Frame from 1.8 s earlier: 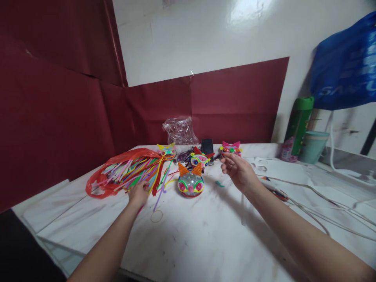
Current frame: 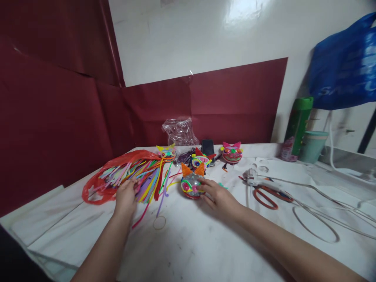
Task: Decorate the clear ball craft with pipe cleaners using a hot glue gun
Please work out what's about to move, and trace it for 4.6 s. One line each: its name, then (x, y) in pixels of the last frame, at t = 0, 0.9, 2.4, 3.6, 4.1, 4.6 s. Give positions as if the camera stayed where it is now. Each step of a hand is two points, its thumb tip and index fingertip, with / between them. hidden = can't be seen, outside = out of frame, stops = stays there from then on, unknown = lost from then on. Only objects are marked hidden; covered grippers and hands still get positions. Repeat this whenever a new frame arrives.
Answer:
clear ball craft with orange ears: (193, 185) (193, 185) (193, 185) (206, 189) (202, 187) (206, 187)
light blue pipe cleaner: hidden (192, 165) (195, 180) hidden hidden (211, 182)
left hand: (135, 178)/(137, 183) (172, 202)/(168, 205) (187, 183)/(181, 173) (199, 184)/(198, 176) (195, 181)/(194, 176) (197, 185)/(201, 187)
right hand: (205, 196)/(196, 190) (200, 211)/(191, 211) (211, 181)/(208, 184) (212, 187)/(207, 186) (213, 184)/(209, 185) (213, 184)/(204, 183)

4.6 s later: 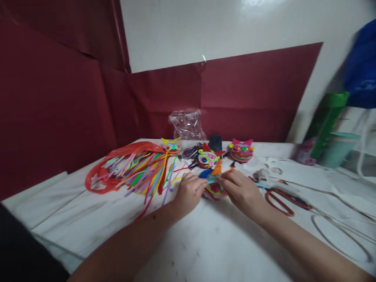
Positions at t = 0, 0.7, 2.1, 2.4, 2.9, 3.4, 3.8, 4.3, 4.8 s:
clear ball craft with orange ears: (214, 185) (212, 185) (212, 185) (212, 185) (208, 185) (207, 184) (206, 184) (204, 182) (203, 184)
left hand: (204, 183)/(208, 185) (166, 176)/(166, 179) (191, 189)/(188, 194) (191, 189)/(189, 194) (196, 186)/(196, 179) (199, 182)/(197, 173) (199, 180)/(197, 173) (195, 177)/(195, 171) (195, 177)/(196, 174)
right hand: (222, 183)/(212, 181) (237, 162)/(236, 162) (222, 175)/(217, 181) (220, 178)/(216, 182) (216, 178)/(217, 184) (210, 189)/(210, 179) (207, 190)/(209, 178) stops

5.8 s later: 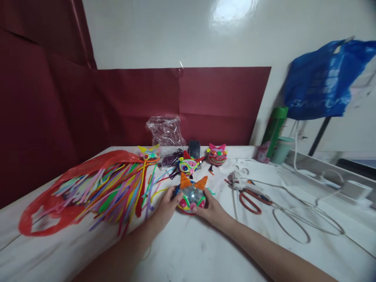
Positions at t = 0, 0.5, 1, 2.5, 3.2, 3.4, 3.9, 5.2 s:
clear ball craft with orange ears: (192, 197) (186, 202) (185, 199) (179, 199) (174, 194) (177, 195) (183, 198) (185, 196)
left hand: (180, 193)/(180, 188) (181, 204)/(179, 190) (183, 203)/(180, 189) (177, 201)/(172, 189) (167, 191)/(170, 188) unknown
right hand: (191, 207)/(194, 191) (190, 215)/(191, 186) (190, 211)/(193, 186) (197, 192)/(191, 190) (202, 200)/(200, 201) (195, 200)/(195, 198) (189, 207)/(191, 189) (194, 199)/(189, 194)

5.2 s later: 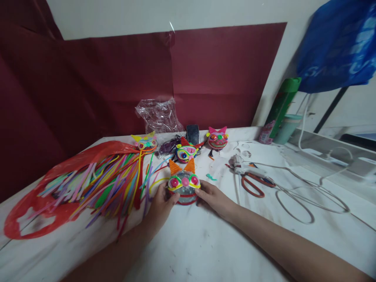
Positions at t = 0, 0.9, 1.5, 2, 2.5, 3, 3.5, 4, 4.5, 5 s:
left hand: (179, 192)/(175, 184) (182, 201)/(173, 183) (182, 202)/(174, 182) (184, 205)/(176, 185) (185, 205)/(176, 185) (184, 205)/(176, 185) (181, 202)/(175, 183) (184, 205)/(176, 184) (184, 204)/(176, 183) (155, 177)/(152, 170)
right hand: (194, 190)/(188, 184) (193, 197)/(187, 181) (193, 199)/(186, 181) (192, 199)/(187, 184) (192, 198)/(188, 184) (192, 198)/(188, 185) (192, 198)/(188, 182) (193, 199)/(189, 184) (192, 199)/(189, 184) (192, 196)/(189, 181)

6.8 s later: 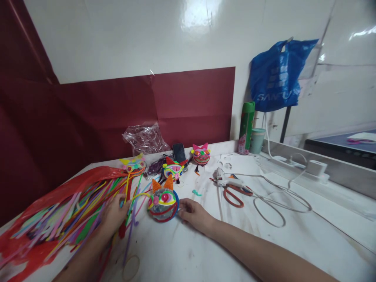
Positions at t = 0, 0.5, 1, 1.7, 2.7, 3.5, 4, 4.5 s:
left hand: (130, 199)/(127, 199) (158, 209)/(156, 194) (163, 216)/(157, 198) (165, 220)/(156, 198) (165, 219)/(155, 198) (153, 211)/(146, 197) (125, 206)/(128, 199) (96, 228)/(99, 224)
right hand: (176, 215)/(175, 207) (176, 210)/(177, 199) (176, 210)/(179, 193) (175, 213)/(177, 196) (176, 208)/(178, 197) (183, 203)/(185, 196) (183, 205)/(185, 199) (183, 208)/(185, 202)

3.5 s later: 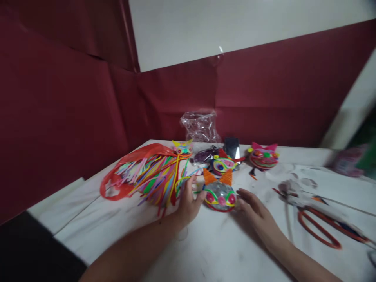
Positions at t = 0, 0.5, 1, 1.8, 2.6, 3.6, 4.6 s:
clear ball craft with orange ears: (220, 195) (216, 185) stops
left hand: (203, 192)/(196, 177) (179, 178)/(181, 173) (155, 186)/(156, 184) (147, 176)/(148, 176) (151, 174)/(152, 174) (139, 185)/(140, 189) (137, 181)/(138, 185)
right hand: (238, 198)/(237, 191) (237, 200)/(236, 195) (236, 203)/(235, 197) (235, 203)/(234, 197) (233, 201)/(232, 197) (232, 206)/(232, 202) (232, 204)/(230, 200)

